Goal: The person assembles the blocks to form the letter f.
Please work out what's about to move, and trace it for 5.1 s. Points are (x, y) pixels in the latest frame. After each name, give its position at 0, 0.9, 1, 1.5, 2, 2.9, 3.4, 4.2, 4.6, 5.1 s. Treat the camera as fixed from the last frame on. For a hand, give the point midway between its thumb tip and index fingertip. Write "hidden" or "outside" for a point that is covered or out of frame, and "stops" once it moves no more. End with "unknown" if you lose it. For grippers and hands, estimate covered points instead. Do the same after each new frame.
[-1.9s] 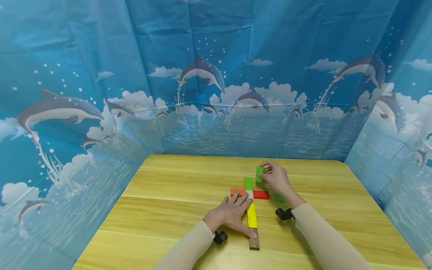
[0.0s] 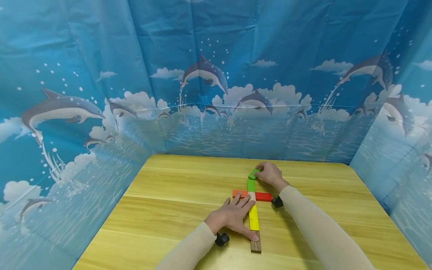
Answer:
small magenta block: (267, 181) (267, 181) (267, 181) (271, 179) (270, 178) (269, 175) (266, 170) (263, 169) stops
right hand: (262, 171) (274, 169) (276, 170) (277, 176) (275, 177) (275, 172) (273, 168) (270, 167) stops

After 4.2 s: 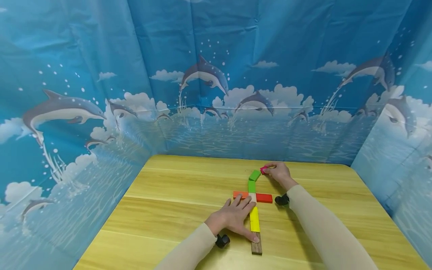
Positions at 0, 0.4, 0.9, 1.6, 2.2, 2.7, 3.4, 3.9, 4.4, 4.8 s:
small green block: (284, 201) (284, 201) (284, 201) (284, 201) (284, 201) (284, 201) (284, 200) (283, 200) (284, 193) (281, 185)
right hand: (271, 168) (270, 168) (270, 168) (276, 167) (283, 172) (288, 185) (289, 200) (288, 199) (289, 190) (287, 182)

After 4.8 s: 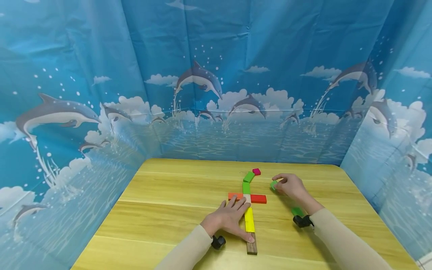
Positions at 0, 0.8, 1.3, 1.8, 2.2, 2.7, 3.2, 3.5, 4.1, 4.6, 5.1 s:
small green block: (274, 185) (268, 173) (266, 170) stops
right hand: (280, 183) (275, 171) (273, 168) (271, 168) (271, 168) (275, 166) (282, 168) (287, 172) (297, 189) (298, 204) (298, 210)

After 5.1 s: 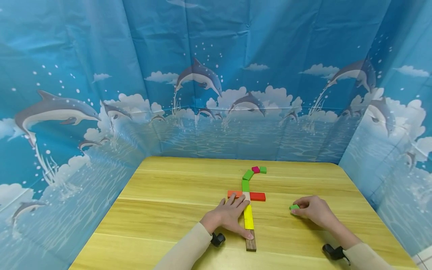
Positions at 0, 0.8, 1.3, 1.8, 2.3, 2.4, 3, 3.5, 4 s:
small green block: (294, 208) (291, 207) (287, 198) (284, 190) (280, 182) (279, 180) (275, 174) (271, 171) (271, 170)
right hand: (298, 208) (296, 205) (293, 196) (290, 187) (286, 180) (285, 178) (282, 172) (278, 170) (278, 171)

